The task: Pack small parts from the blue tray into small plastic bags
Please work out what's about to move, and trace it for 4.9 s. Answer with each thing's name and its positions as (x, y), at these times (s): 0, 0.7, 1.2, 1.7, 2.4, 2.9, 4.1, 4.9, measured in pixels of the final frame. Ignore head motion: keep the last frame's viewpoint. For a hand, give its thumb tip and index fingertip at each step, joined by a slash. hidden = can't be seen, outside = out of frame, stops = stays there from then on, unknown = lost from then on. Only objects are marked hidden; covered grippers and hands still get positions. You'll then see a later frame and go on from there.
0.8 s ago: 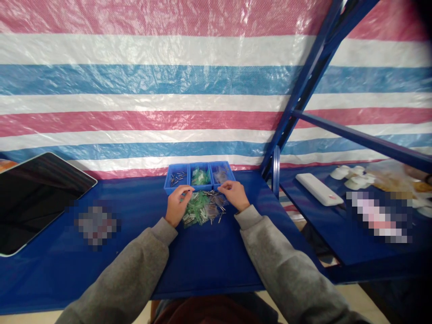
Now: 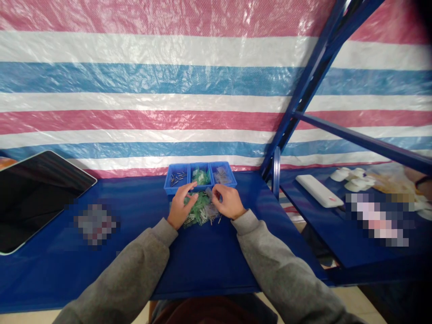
small clear plastic bag: (212, 203) (201, 195) (200, 196) stops
left hand: (196, 196)/(198, 184) (198, 197)/(199, 195) (200, 199)/(198, 200) (199, 198)/(198, 197) (199, 198)/(201, 197) (198, 197)/(200, 197) (196, 196)/(198, 195) (196, 198)/(196, 200)
right hand: (214, 196)/(213, 197) (203, 199)/(203, 200) stops

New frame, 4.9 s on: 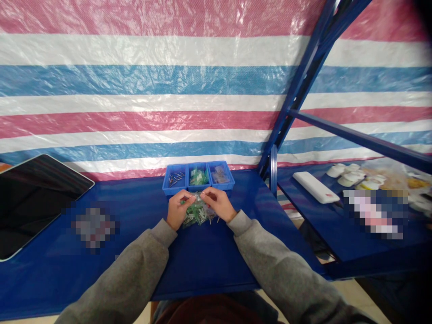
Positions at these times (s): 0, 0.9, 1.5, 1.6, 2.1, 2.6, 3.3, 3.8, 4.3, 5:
small clear plastic bag: (198, 199) (200, 197) (199, 196) (199, 197) (197, 196) (200, 197) (210, 212) stops
small plastic bag of green parts: (196, 212) (196, 212) (196, 212) (196, 212) (196, 212) (196, 212) (196, 212) (196, 212) (198, 204) (198, 197)
left hand: (195, 198)/(194, 201) (200, 201)/(199, 204) (196, 197)/(197, 198) (197, 198)/(198, 197) (194, 194)/(196, 199) (196, 197)/(197, 197) (189, 193)/(191, 190) (193, 196)/(192, 197) (194, 203)/(191, 209) (195, 198)/(195, 195)
right hand: (202, 196)/(202, 199) (203, 196)/(204, 199) (203, 197)/(203, 198) (202, 197)/(201, 198) (201, 199)/(202, 201) (201, 197)/(202, 198) (215, 193)/(215, 192) (204, 202)/(203, 202) (205, 197)/(204, 199) (202, 198)/(205, 201)

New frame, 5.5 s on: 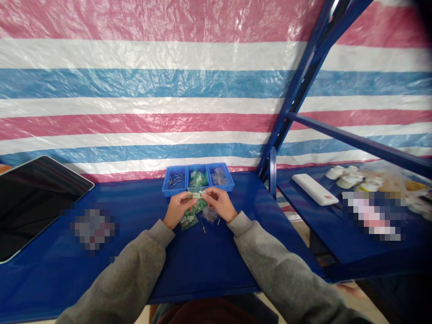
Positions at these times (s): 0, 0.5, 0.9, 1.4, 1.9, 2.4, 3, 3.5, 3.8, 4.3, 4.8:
right hand: (204, 196)/(204, 198) (203, 200)/(207, 203) (202, 199)/(207, 203) (202, 201)/(207, 205) (201, 200)/(205, 205) (202, 201)/(208, 206) (201, 203)/(207, 207) (201, 202)/(204, 204) (201, 200)/(204, 203) (203, 198)/(203, 202) (199, 207)/(200, 203)

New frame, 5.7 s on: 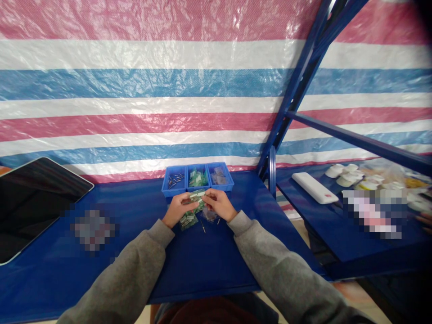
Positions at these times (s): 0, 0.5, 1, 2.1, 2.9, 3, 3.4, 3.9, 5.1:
left hand: (200, 205)/(199, 200) (198, 203)/(199, 201) (198, 202)/(197, 199) (196, 199)/(196, 204) (196, 200)/(196, 204) (196, 200)/(197, 200) (197, 203)/(196, 198) (194, 198)/(195, 200) (197, 202)/(198, 197)

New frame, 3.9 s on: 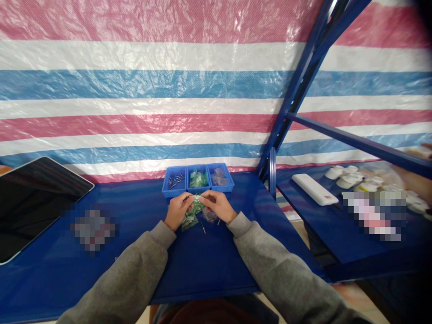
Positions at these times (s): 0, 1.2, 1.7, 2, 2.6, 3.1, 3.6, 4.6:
left hand: (194, 198)/(195, 201) (197, 203)/(198, 198) (196, 200)/(197, 198) (196, 200)/(196, 206) (197, 201)/(196, 206) (197, 202)/(197, 202) (197, 205)/(196, 211) (197, 200)/(198, 202)

